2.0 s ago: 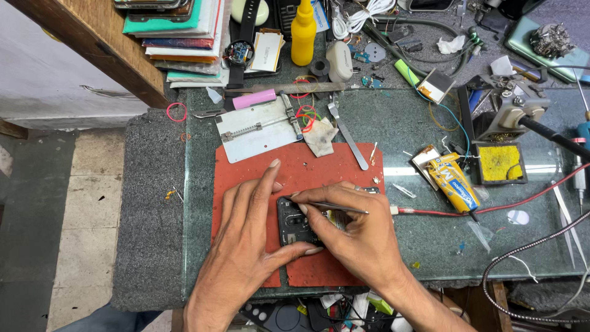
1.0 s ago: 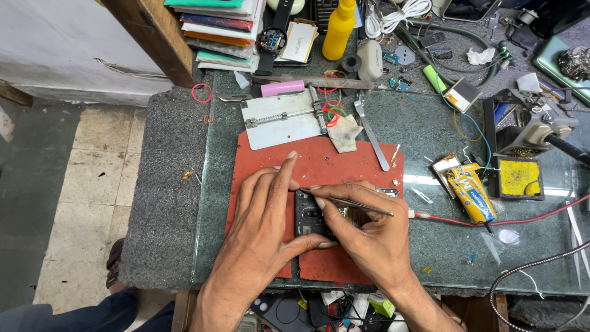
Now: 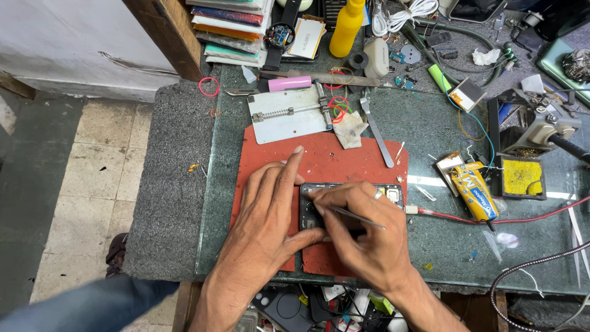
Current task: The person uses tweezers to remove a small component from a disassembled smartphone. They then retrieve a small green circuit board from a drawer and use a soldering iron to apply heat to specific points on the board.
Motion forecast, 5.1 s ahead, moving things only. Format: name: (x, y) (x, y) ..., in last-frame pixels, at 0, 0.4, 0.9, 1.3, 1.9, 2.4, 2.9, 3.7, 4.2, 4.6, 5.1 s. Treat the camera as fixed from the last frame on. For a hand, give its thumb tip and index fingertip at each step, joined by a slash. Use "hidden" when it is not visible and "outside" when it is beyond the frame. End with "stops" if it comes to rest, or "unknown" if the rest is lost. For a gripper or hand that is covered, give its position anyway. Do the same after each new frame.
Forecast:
metal tweezers: (352, 216) (375, 199) (354, 202) (352, 208) (359, 232) (355, 218) (355, 217) (352, 216) (350, 212) (355, 237) (358, 234)
left hand: (325, 239)/(295, 150) (328, 239)/(294, 148) (328, 239)/(293, 150) (326, 242)/(292, 151) (320, 242)/(298, 155) (321, 241)/(298, 158) (318, 242)/(300, 159) (324, 243)/(300, 161) (325, 243)/(300, 160) (314, 247)/(301, 157) (315, 249)/(303, 162)
right hand: (325, 210)/(324, 200) (338, 194)/(343, 186) (326, 200)/(324, 190) (324, 200)/(323, 193) (339, 227)/(327, 223) (337, 215)/(326, 211) (336, 225)/(325, 221) (337, 218)/(322, 212) (332, 219)/(318, 210) (336, 239)/(323, 234) (339, 237)/(324, 233)

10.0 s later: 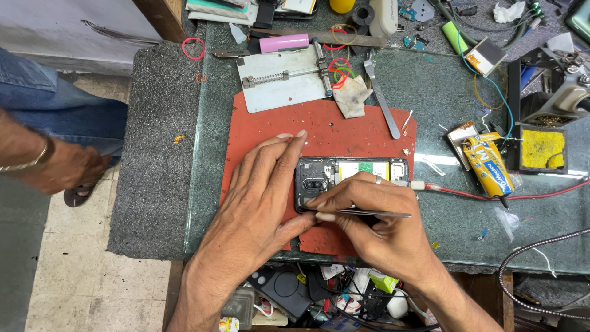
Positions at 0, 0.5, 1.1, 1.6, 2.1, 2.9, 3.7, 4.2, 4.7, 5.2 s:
right hand: (340, 217)/(324, 210) (339, 213)/(325, 207) (334, 211)/(322, 207) stops

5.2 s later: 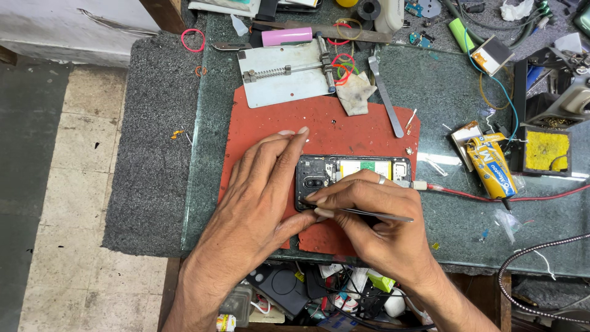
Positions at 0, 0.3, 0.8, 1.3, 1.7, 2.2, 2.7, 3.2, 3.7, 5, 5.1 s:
metal tweezers: (367, 213) (368, 214) (387, 235) (358, 253) (360, 251) (358, 251) (359, 252) (356, 250) (333, 196) (349, 201) (349, 201)
disassembled smartphone: (352, 183) (354, 183) (354, 187) (351, 184) (354, 182) (355, 185) (355, 185) (356, 188) (352, 189) (366, 183) (366, 182)
left hand: (316, 226)/(301, 131) (315, 223)/(300, 136) (314, 224)/(298, 131) (310, 223)/(298, 141) (311, 220)/(298, 142) (311, 223)/(299, 143) (312, 223)/(299, 145) (311, 226)/(299, 144) (306, 216)/(299, 144) (311, 212)/(332, 179) (312, 211)/(332, 180)
right hand: (333, 210)/(321, 205) (336, 210)/(322, 205) (353, 222)/(343, 205) (345, 244)/(339, 223) (340, 239)/(341, 218) (339, 237)/(342, 222) (338, 237)/(340, 224) (337, 234)/(340, 222) (346, 225)/(339, 208) outside outside

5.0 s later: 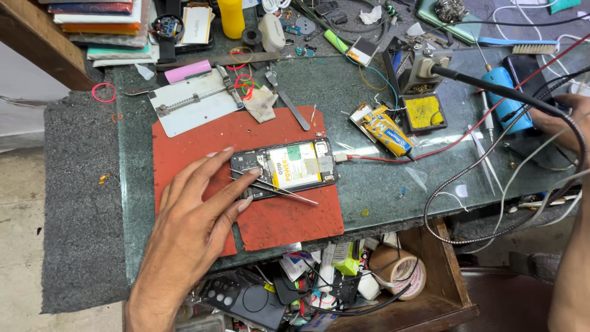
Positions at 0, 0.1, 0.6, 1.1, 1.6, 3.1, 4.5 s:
metal tweezers: (275, 188) (275, 188) (276, 187) (277, 187) (278, 188) (279, 193) (389, 178)
left hand: (245, 208)/(254, 174) (246, 206)/(255, 174) (246, 207)/(256, 173) (246, 208)/(256, 174) (248, 208)/(257, 173) (259, 203)/(250, 192) (260, 200)/(248, 148)
right hand: (532, 106)/(562, 93) (526, 104)/(554, 94) (521, 105)/(558, 83) (522, 109)/(565, 84) (529, 109)/(566, 78) (316, 213)/(321, 168) (364, 187)/(362, 180)

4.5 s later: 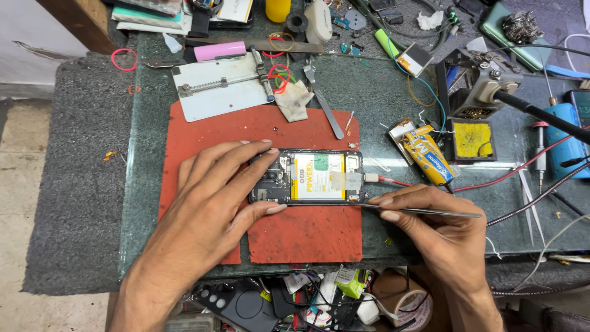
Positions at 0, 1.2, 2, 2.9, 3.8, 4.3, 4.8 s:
metal tweezers: (419, 210) (406, 190) (373, 168) (368, 156) (358, 157) (345, 151) (354, 150)
disassembled smartphone: (309, 177) (302, 175) (297, 174) stops
right hand: (388, 214)/(388, 206) (369, 200)/(379, 193) (340, 191)/(347, 183) (336, 179)/(346, 171) (332, 181)/(343, 176) (322, 181)/(332, 176) (326, 176)/(340, 175)

